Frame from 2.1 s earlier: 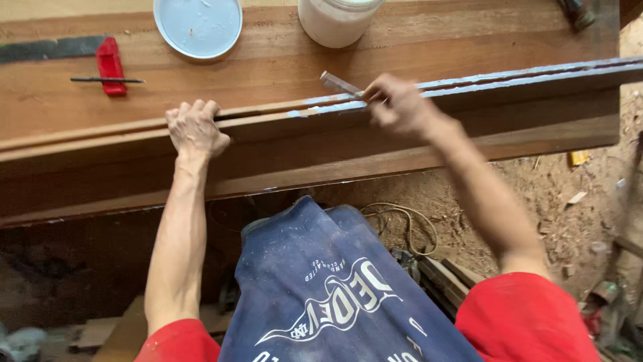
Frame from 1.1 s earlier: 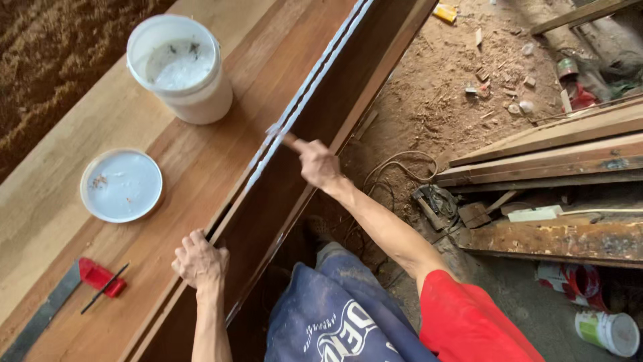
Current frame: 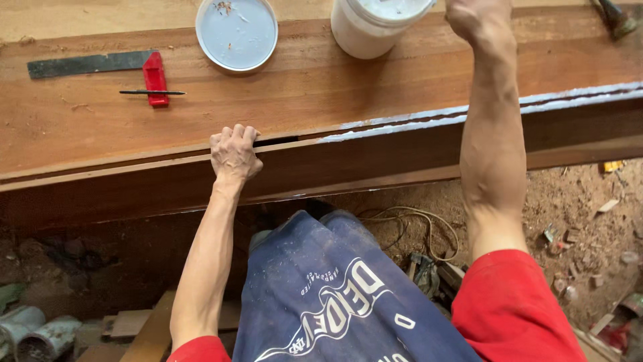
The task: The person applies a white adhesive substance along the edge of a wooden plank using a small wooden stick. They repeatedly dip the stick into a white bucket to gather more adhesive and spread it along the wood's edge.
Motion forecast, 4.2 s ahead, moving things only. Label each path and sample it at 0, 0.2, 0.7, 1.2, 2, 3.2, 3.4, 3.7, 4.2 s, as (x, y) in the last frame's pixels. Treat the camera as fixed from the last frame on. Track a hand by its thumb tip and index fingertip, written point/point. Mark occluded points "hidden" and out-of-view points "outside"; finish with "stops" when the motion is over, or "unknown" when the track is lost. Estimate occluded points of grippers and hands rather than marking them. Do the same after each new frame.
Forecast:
small wooden glue stick: (423, 31) (419, 41) (339, 147) (357, 141) (316, 155) (365, 139) (378, 145) (359, 96) outside
pair of long wooden planks: (321, 163) (325, 154) (327, 149) (334, 149) (331, 153) (333, 149) (333, 152) (331, 156) (336, 165)
left hand: (248, 150)/(253, 137) (247, 147)/(253, 132) (210, 149)/(215, 130) (211, 150)/(215, 132) (206, 147)/(209, 134) (206, 150)/(210, 134) (203, 151)/(208, 137) (201, 157)/(207, 144) (199, 171)/(204, 154)
right hand: outside (433, 52)/(423, 45) (345, 158)/(344, 151) (356, 157)/(359, 148) (321, 166)/(321, 158) (369, 154)/(372, 146) (382, 158)/(381, 151) (373, 115)/(368, 105) (394, 9)/(408, 3)

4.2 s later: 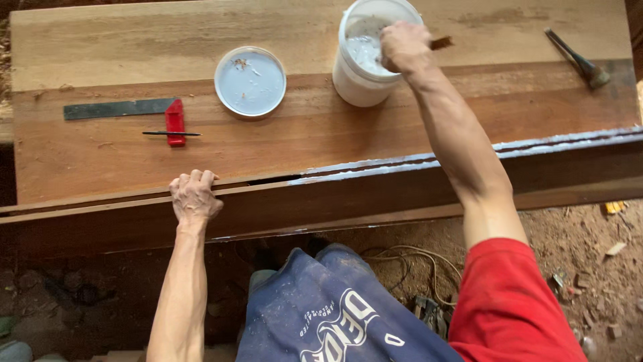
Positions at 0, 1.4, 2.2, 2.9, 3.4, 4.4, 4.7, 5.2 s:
small wooden glue stick: (432, 44) (315, 186) (342, 180) (275, 189) (292, 186) (394, 181) (381, 165) (274, 161)
pair of long wooden planks: (337, 194) (345, 177) (345, 183) (348, 182) (344, 180) (345, 176) (355, 168) (363, 165)
left hand: (207, 196)/(213, 180) (195, 183)/(186, 167) (181, 188)/(182, 177) (182, 186)/(183, 176) (182, 185)/(184, 175) (197, 182)/(187, 170) (202, 185)/(193, 147) (201, 184)/(198, 145)
right hand: (391, 57)/(403, 51) (316, 199)/(322, 190) (337, 193)/(344, 185) (279, 205)/(277, 206) (291, 201)/(292, 198) (387, 191)/(394, 184) (376, 174)/(380, 169) (277, 171)/(276, 166)

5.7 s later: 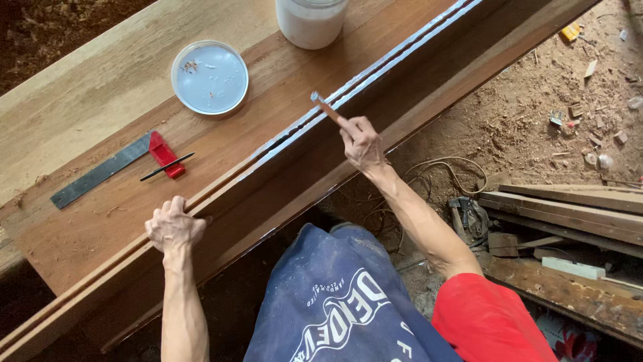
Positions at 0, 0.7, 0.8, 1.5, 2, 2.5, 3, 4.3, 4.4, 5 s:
small wooden glue stick: (334, 115) (331, 58) (350, 13) outside (352, 120) (363, 82) (355, 131) (298, 123) (321, 46) outside
pair of long wooden planks: (347, 123) (341, 146) (346, 148) (360, 137) (350, 129) (350, 128) (353, 132) (332, 138) (340, 141) (367, 127)
left hand: (209, 216)/(184, 211) (197, 233)/(191, 219) (205, 237)/(194, 224) (205, 232)/(198, 220) (195, 223)/(190, 211) (194, 222)/(190, 210) (199, 225)/(191, 211) (198, 224)/(192, 210) (201, 225)/(193, 211) (216, 226)/(195, 212)
right hand: (341, 130)/(339, 118) (360, 72)/(345, 63) (367, 13)/(354, 10) outside (362, 120)/(354, 117) (374, 80)/(361, 87) (369, 144)/(363, 136) (318, 134)/(301, 126) (347, 52)/(329, 50) outside

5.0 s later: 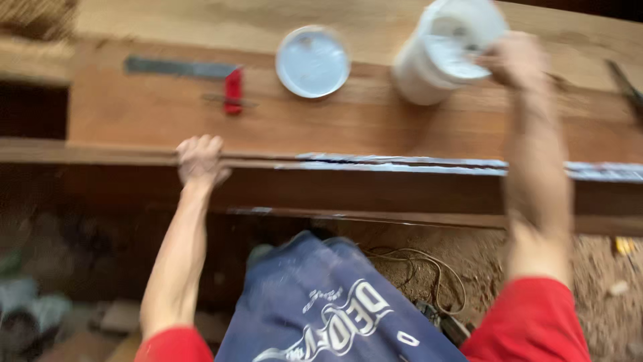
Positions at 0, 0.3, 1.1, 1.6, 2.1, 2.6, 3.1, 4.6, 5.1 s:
small wooden glue stick: (486, 55) (489, 102) (310, 181) (327, 176) (309, 173) (346, 173) (340, 174) (468, 81) (507, 71)
pair of long wooden planks: (402, 186) (375, 191) (392, 180) (384, 180) (401, 178) (397, 177) (394, 172) (391, 189) (408, 191)
left hand: (226, 171)/(219, 148) (221, 165)/(218, 149) (162, 151)/(163, 139) (155, 152)/(154, 141) (148, 151)/(154, 143) (149, 152)/(155, 144) (150, 149)/(156, 146) (145, 165)/(148, 149) (153, 178)/(151, 154)
right hand: (479, 62)/(487, 64) (484, 101)/(478, 100) (312, 190)/(315, 183) (326, 189)/(332, 181) (305, 187)/(308, 179) (340, 189)/(348, 180) (342, 184)/(345, 179) (474, 91)/(469, 87) (517, 55)/(518, 58)

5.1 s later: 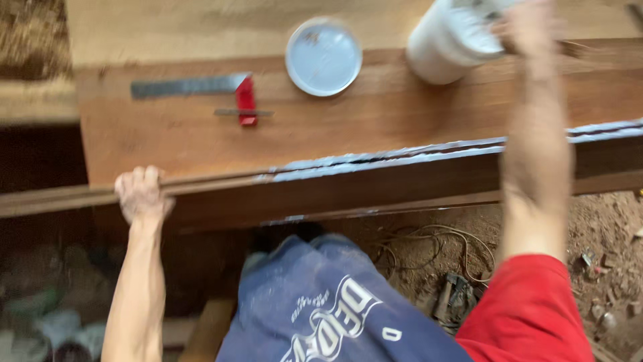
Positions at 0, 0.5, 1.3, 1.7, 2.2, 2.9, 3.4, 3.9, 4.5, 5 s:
small wooden glue stick: (512, 36) (488, 74) (254, 194) (281, 184) (293, 175) (251, 192) (277, 190) (240, 195) (251, 195) (317, 181)
pair of long wooden planks: (422, 176) (426, 173) (391, 175) (397, 176) (408, 169) (408, 173) (408, 176) (406, 177) (395, 189) (388, 179)
left hand: (166, 200)/(160, 177) (162, 188)/(158, 172) (133, 181)/(134, 174) (132, 180)/(132, 173) (126, 179)/(133, 175) (128, 181)/(133, 179) (125, 182)/(131, 177) (126, 184)/(128, 181) (120, 188)/(124, 182) (119, 184)/(124, 178)
right hand: (522, 18)/(524, 21) (488, 94)/(484, 85) (260, 206)/(260, 195) (285, 195)/(287, 185) (289, 194)/(296, 179) (255, 215)/(255, 198) (282, 213)/(279, 190) (245, 221)/(244, 204) (252, 217)/(250, 208) (312, 204)/(317, 188)

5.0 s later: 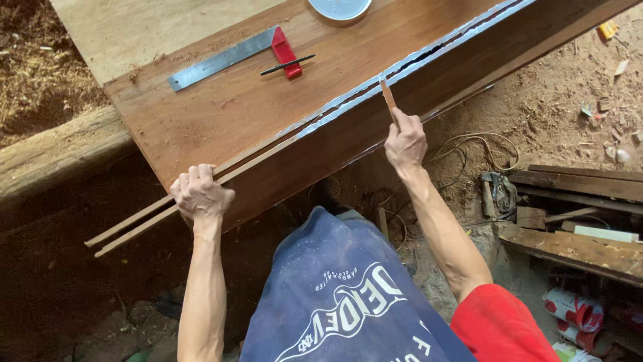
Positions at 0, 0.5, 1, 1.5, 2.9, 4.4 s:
small wooden glue stick: (390, 102) (368, 72) (297, 129) (451, 51) outside (303, 134)
pair of long wooden planks: (462, 62) (442, 65) (440, 72) (424, 82) (430, 84) (444, 60)
left hand: (208, 181)/(211, 174) (209, 182)/(210, 168) (205, 182)/(208, 170) (211, 187)/(207, 170) (229, 192)/(199, 157) (160, 219)/(131, 191)
right hand: (393, 125)/(391, 108) (383, 75)/(374, 74) (311, 134)/(295, 126) (459, 65)/(460, 51) outside (314, 153)/(312, 139)

